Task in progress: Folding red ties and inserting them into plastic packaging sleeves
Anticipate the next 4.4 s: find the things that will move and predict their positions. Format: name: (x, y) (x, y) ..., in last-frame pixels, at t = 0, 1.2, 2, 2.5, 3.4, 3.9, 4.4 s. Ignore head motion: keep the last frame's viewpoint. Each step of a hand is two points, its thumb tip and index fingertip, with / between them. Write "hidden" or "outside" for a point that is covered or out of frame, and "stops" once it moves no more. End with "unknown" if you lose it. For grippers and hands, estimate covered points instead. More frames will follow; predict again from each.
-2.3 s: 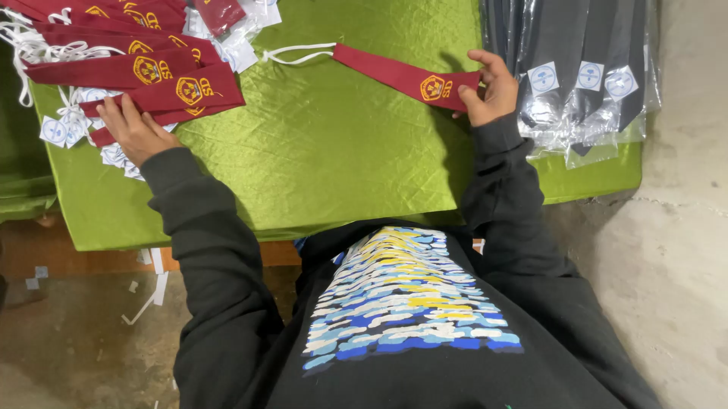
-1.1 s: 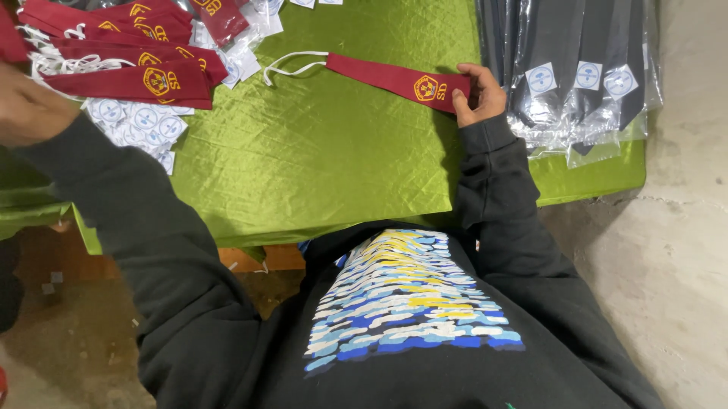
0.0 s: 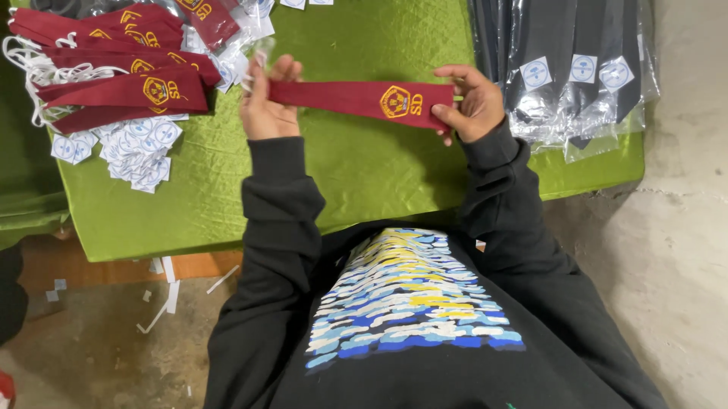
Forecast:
red tie with yellow SD emblem and white loop: (364, 99) (376, 85) (369, 86) stops
left hand: (262, 73)/(263, 56) (242, 114)/(228, 96) (189, 113)/(187, 88) (213, 114)/(179, 85) (213, 115)/(195, 93) (238, 109)/(223, 86) (213, 109)/(212, 95)
right hand: (433, 102)/(438, 73) (449, 64)/(453, 51) (443, 73)/(442, 63) stops

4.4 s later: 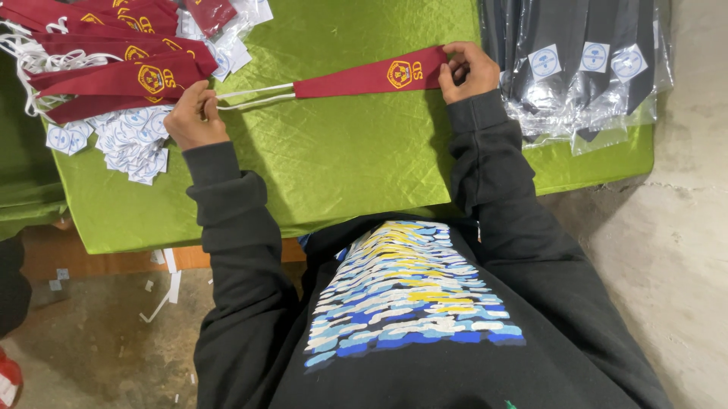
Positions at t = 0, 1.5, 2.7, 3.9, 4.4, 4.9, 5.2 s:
red tie with yellow SD emblem and white loop: (370, 77) (367, 80) (372, 84) (371, 83) (345, 118) (360, 109) (364, 107)
left hand: (210, 97)/(209, 82) (356, 115)/(336, 77) (341, 113)/(349, 77) (319, 100)/(312, 72) (292, 75)/(291, 60) (346, 65)/(356, 40) (356, 70)/(367, 52)
right hand: (444, 63)/(445, 51) (384, 105)/(393, 66) (375, 112)/(362, 77) (414, 81)/(420, 56) (408, 144)/(402, 145) (357, 70)/(365, 84) (362, 64)/(373, 72)

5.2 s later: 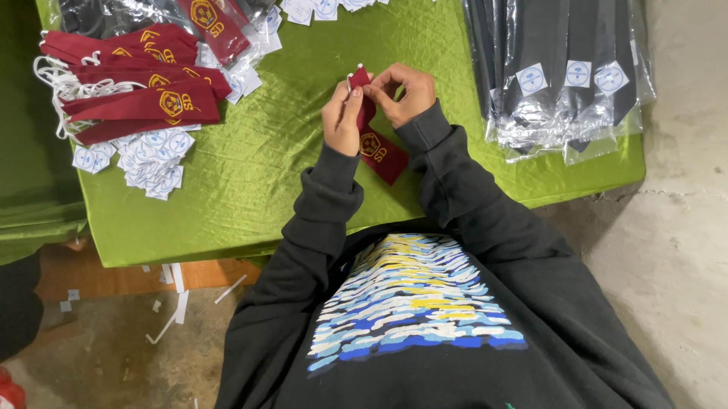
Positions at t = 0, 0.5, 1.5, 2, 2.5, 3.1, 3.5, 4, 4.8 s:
red tie with yellow SD emblem and white loop: (366, 123) (379, 129) (389, 117) (366, 125) (374, 124) (375, 124) stops
left hand: (359, 90)/(368, 74) (383, 118)/(388, 125) (394, 135)/(389, 114) (370, 141)/(378, 132) (380, 145)/(375, 131) (363, 133)/(361, 127) (367, 137)/(363, 130) (363, 143)/(363, 127) (381, 136)/(387, 112)
right hand: (364, 84)/(374, 91) (361, 76)/(360, 79) (388, 35)/(385, 38) (378, 46)/(381, 46) (388, 47)/(387, 47) (384, 50)/(384, 50) (384, 55)/(386, 49) (391, 49)/(392, 41) (390, 82)/(383, 72)

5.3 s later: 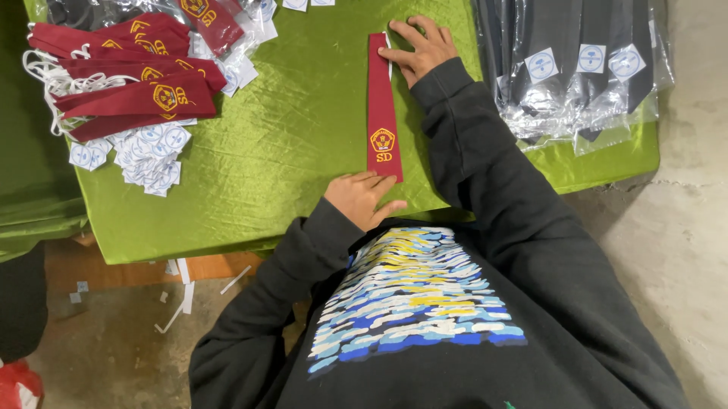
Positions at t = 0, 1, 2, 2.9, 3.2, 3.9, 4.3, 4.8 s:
red tie with yellow SD emblem and white loop: (381, 108) (386, 112) (391, 113) (395, 108) (394, 97) (393, 94) (391, 94) (398, 94)
left hand: (405, 205)/(395, 172) (359, 73)/(367, 55) (378, 40)/(380, 15) (393, 47)/(395, 59) (402, 61)/(410, 64) (390, 72)/(405, 72) (372, 83)/(377, 85) (378, 87)/(391, 88)
right hand: (395, 59)/(381, 48) (382, 44)/(392, 42) (380, 41)/(387, 44) (391, 27)/(391, 32) (398, 18)/(397, 22) stops

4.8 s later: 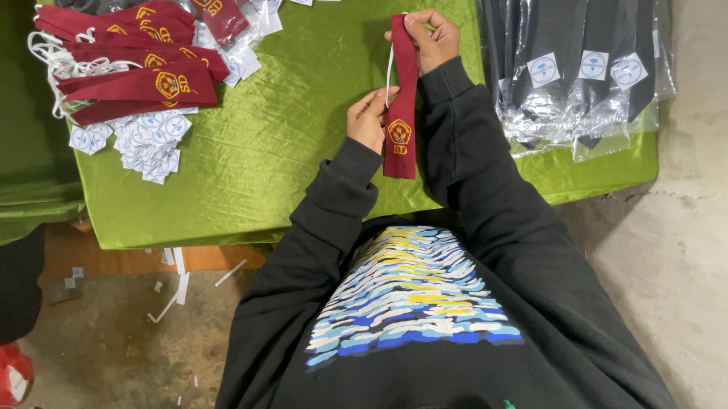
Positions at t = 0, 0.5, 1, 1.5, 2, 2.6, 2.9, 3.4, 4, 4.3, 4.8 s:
red tie with yellow SD emblem and white loop: (403, 97) (402, 97) (401, 100) (399, 100) (395, 106) (397, 109) (398, 107) (397, 108) (401, 128) (400, 120) (403, 111)
left hand: (384, 89)/(397, 90) (379, 97)/(384, 87) (395, 105)/(402, 100) (390, 108)/(390, 103) (385, 112)/(384, 105) (388, 116)/(378, 114) (398, 123)/(408, 103) (407, 215)/(405, 174) (406, 221)/(416, 185) (410, 214)/(414, 176) (388, 117)/(386, 94)
right hand: (404, 19)/(406, 23) (408, 17)/(407, 23) (404, 21)/(403, 27) (404, 22)/(404, 24) (398, 29)/(400, 28) (397, 35)/(407, 35) (399, 43)/(402, 33) (406, 51)/(397, 39) (408, 52)/(397, 32) (410, 54)/(406, 32) (399, 41)/(410, 31)

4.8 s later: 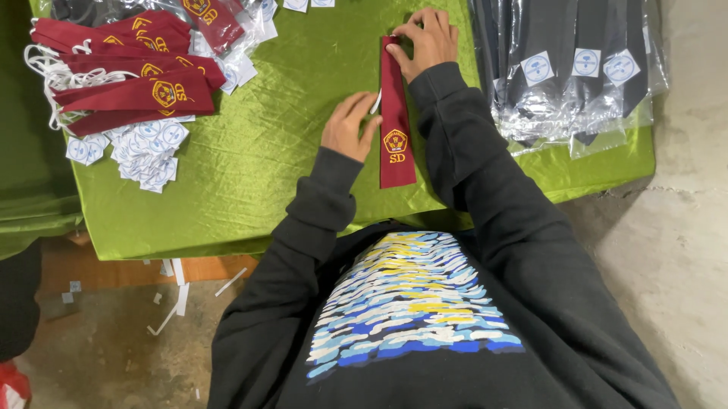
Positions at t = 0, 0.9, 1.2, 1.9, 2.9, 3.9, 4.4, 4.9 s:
red tie with yellow SD emblem and white loop: (395, 112) (386, 116) (384, 106) (381, 111) (382, 110) (373, 102) (385, 105) (387, 105)
left hand: (379, 118)/(377, 96) (387, 62)/(384, 49) (386, 79)/(382, 83) (381, 54)/(379, 41) (385, 63)/(373, 51) (370, 96)/(370, 86) (381, 106)/(382, 106) (386, 111)/(385, 117)
right hand: (389, 44)/(399, 34) (379, 39)/(377, 39) (382, 22)/(380, 28) (374, 35)/(374, 38) (376, 31)/(375, 36) (386, 19)/(385, 22) stops

